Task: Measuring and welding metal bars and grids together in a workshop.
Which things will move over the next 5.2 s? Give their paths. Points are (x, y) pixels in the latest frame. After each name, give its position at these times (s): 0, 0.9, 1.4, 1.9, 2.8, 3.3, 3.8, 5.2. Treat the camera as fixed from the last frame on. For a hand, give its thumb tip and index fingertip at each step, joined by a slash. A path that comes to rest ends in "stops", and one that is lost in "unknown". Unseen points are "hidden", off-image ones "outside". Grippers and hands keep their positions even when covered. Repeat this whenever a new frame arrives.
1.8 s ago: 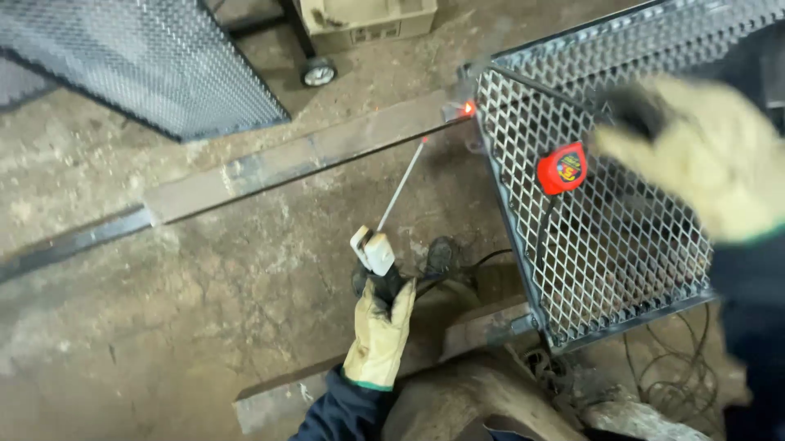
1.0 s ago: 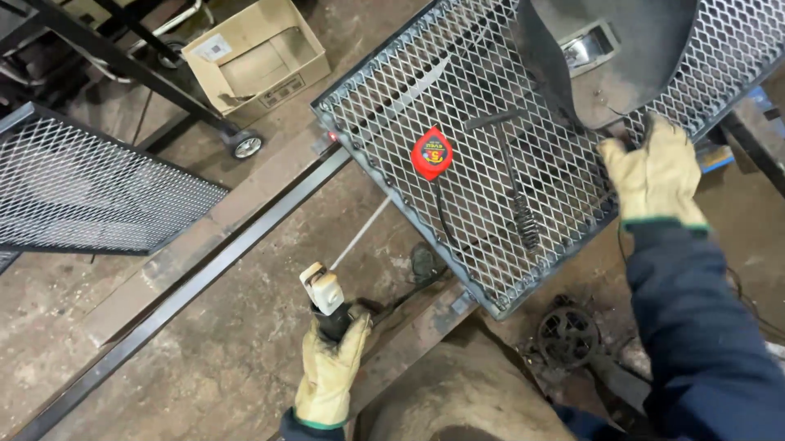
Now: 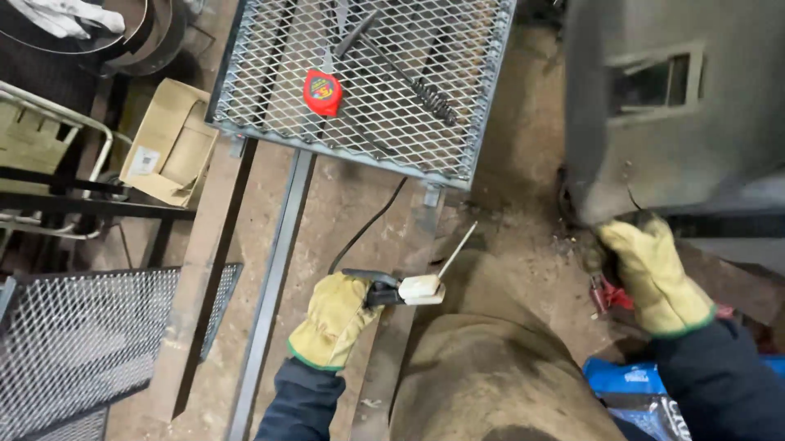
electrode holder with welding rod: (395, 293) (393, 266) (393, 265) (394, 260) (391, 262) (389, 263) (385, 250) (391, 247)
black handheld welding shield: (672, 98) (691, 240) (677, 244) (627, 239) (565, 247) (672, 250) (607, 233) (585, 223)
left hand: (378, 302)/(367, 292) (376, 276)/(363, 274) (376, 273)/(361, 270) (376, 270)/(363, 265) (354, 274)/(365, 264) (370, 273)/(362, 262) (361, 262)/(356, 257) (373, 258)/(366, 248)
right hand: (609, 230)/(601, 236) (576, 344)/(560, 352) (560, 340)/(550, 336) (537, 344)/(524, 327) (516, 356)/(512, 356) (557, 385)/(538, 360) (530, 339)/(535, 323) (517, 329)/(510, 326)

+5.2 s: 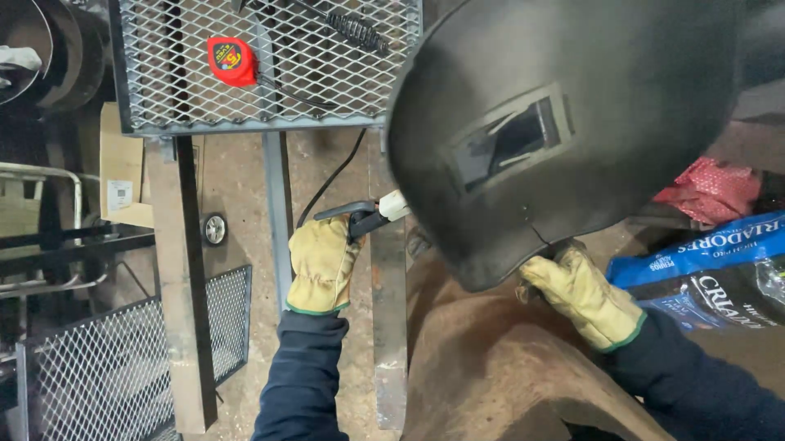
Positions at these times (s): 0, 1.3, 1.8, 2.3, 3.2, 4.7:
electrode holder with welding rod: (375, 217) (370, 218) (320, 214) (365, 231) (347, 232) (308, 238)
black handheld welding shield: (552, 129) (585, 110) (511, 152) (603, 110) (520, 149) (570, 140)
left hand: (361, 233)/(352, 225) (355, 234)/(342, 233) (343, 256)/(335, 245) (350, 251)/(345, 241) (336, 277)/(327, 258) (337, 229)/(327, 220)
right hand: (525, 258)/(518, 258) (558, 268)/(543, 249) (509, 273)/(506, 271) (535, 260)/(524, 266) (511, 274)/(507, 275) (533, 275)/(530, 278)

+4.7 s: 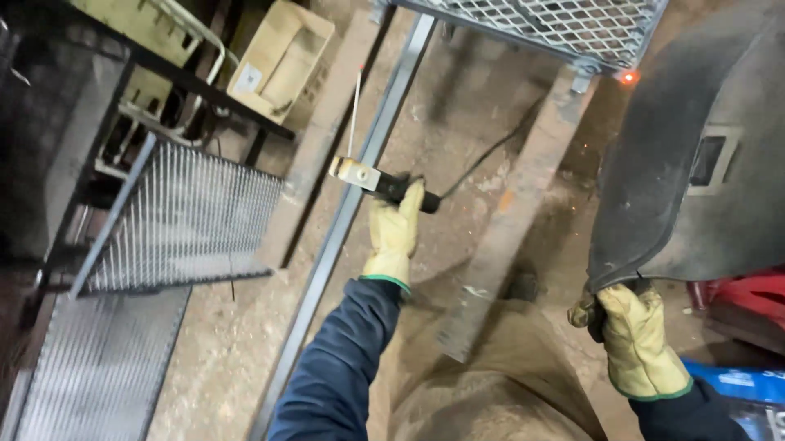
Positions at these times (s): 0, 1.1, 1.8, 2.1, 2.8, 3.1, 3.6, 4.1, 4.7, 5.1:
electrode holder with welding rod: (388, 186) (420, 212) (446, 223) (452, 219) (457, 205) (445, 204) (441, 201) (436, 198) (437, 196) (434, 167)
black handheld welding shield: (699, 159) (625, 138) (612, 93) (586, 76) (578, 104) (583, 98) (526, 115) (554, 84) (576, 75) (527, 97)
left hand: (419, 185)/(409, 175) (455, 206)/(459, 217) (481, 229)/(483, 231) (487, 227)/(492, 224) (488, 224)/(497, 215) (485, 213)/(492, 211) (488, 202)/(496, 217) (482, 202)/(491, 219) (476, 202)/(484, 216) (506, 268)/(514, 263)
right hand: (607, 284)/(600, 287) (542, 251)/(538, 257) (542, 239)/(531, 261) (530, 229)/(523, 244) (517, 219)/(517, 225) (518, 229)/(520, 229) (511, 259)/(507, 252) (511, 239)/(509, 238) (519, 220)/(517, 228) (517, 247)/(512, 250)

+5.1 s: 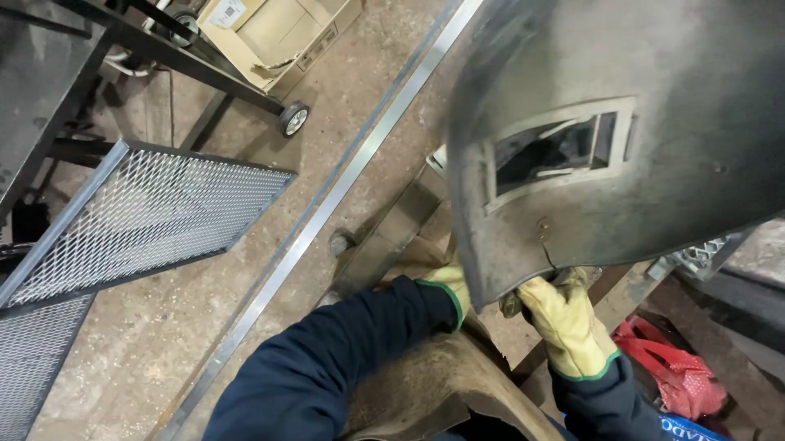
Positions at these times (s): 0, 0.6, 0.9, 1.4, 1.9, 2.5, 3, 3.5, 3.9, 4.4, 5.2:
electrode holder with welding rod: (439, 160) (464, 196) (476, 198) (473, 190) (473, 194) (472, 200) (468, 200) (465, 200) (466, 204) (455, 183) (465, 209)
black handheld welding shield: (601, 137) (624, 135) (690, 138) (638, 123) (597, 139) (677, 138) (592, 141) (629, 133) (664, 141) (605, 131) (660, 147)
left hand: (481, 281)/(488, 278) (509, 249)/(505, 246) (523, 218)/(513, 227) (474, 266)/(488, 259) (485, 243)/(499, 250) (515, 220)/(514, 232) (483, 284)/(487, 282) (479, 291)/(487, 288) (482, 278)/(497, 274) (474, 276)/(486, 269) (499, 237)/(503, 243)
right hand: (537, 278)/(527, 278) (530, 268)/(525, 267) (569, 243)/(558, 257) (546, 261)/(537, 256) (526, 281)/(523, 274) (563, 245)/(550, 267) (523, 278)/(518, 283) (529, 284)/(525, 276) (555, 248)/(545, 258) (532, 275)/(522, 271) (538, 268)/(525, 282)

